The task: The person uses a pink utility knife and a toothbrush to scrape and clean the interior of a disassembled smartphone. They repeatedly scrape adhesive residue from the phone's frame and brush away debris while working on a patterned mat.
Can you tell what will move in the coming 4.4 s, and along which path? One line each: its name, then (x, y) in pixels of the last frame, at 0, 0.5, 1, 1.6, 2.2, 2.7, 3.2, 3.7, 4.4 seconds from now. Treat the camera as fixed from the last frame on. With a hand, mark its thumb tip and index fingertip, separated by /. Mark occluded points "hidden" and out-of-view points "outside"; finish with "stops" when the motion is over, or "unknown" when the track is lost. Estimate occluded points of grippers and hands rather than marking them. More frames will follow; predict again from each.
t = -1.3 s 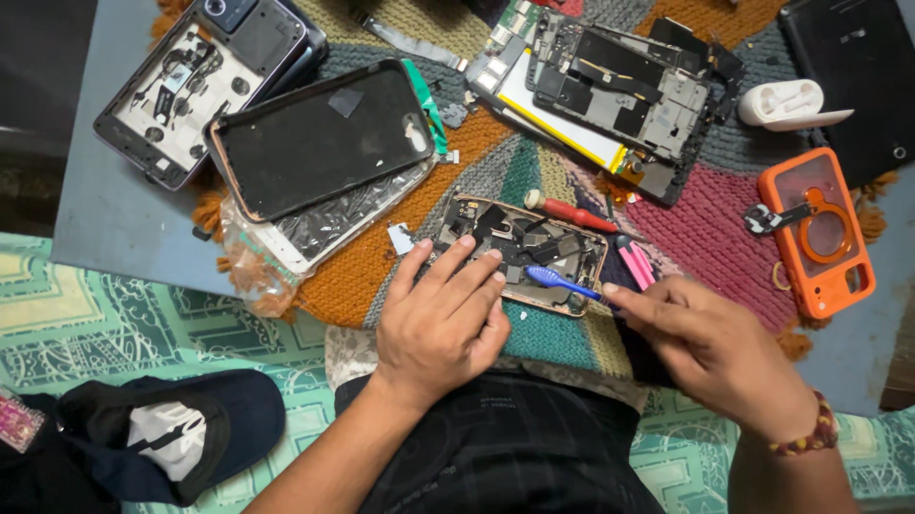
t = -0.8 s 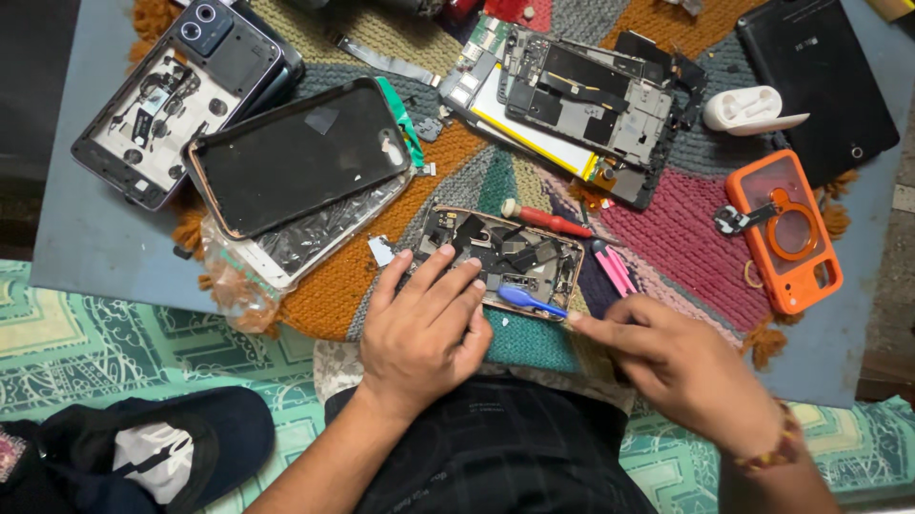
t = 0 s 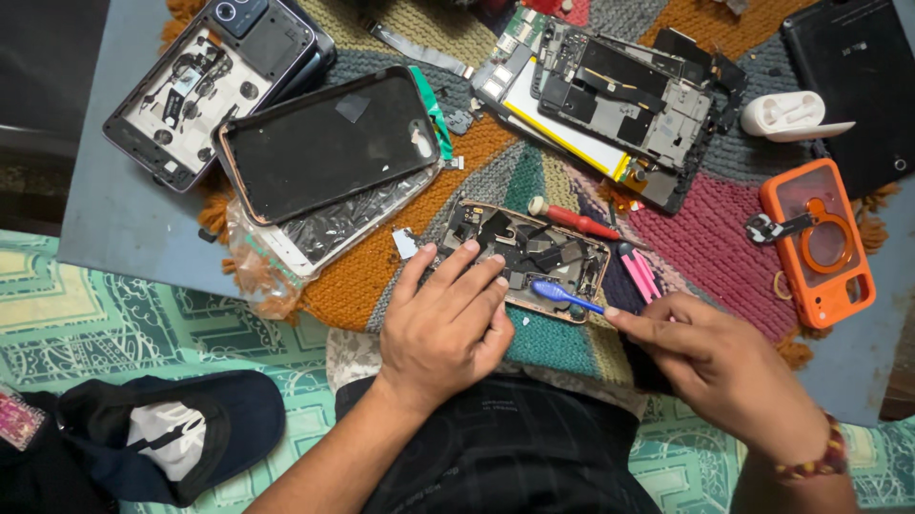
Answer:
blue and pink toothbrush: (599, 310) (574, 302) (583, 303) (575, 296) (583, 296) (722, 258) (687, 269) stops
pink utility knife: (645, 280) (645, 280) (645, 280) (645, 280) (645, 280) (645, 280) (645, 280) (623, 306) (597, 338)
left hand: (499, 302)/(502, 284) (497, 301)/(500, 282) (497, 297)/(493, 285) (496, 298)/(486, 296) (495, 297)/(486, 296) (496, 295)/(490, 292) (497, 295)/(493, 286) (497, 295)/(495, 281) (498, 297)/(494, 278)
right hand: (646, 355)/(597, 308) (641, 351)/(590, 308) (635, 352)/(586, 305) (627, 340)/(584, 299) (635, 340)/(593, 297) (731, 301)/(736, 264) (685, 317)/(701, 283) (678, 348)/(690, 325) (560, 326)/(582, 326)

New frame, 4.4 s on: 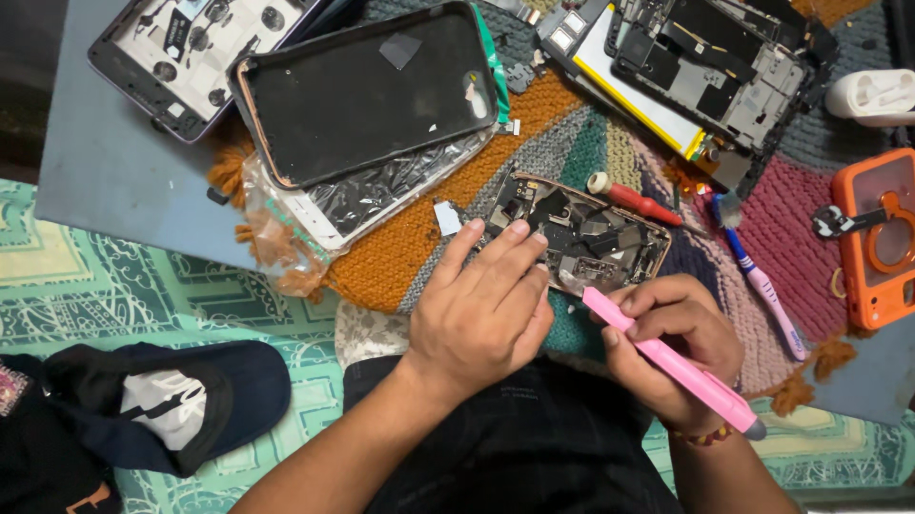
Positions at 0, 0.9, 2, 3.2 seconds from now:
pink utility knife: (671, 360) (662, 343) (660, 346) (626, 391)
right hand: (605, 328)/(634, 332) (602, 317)/(630, 326) (603, 325)/(633, 331) (573, 329)/(606, 335)

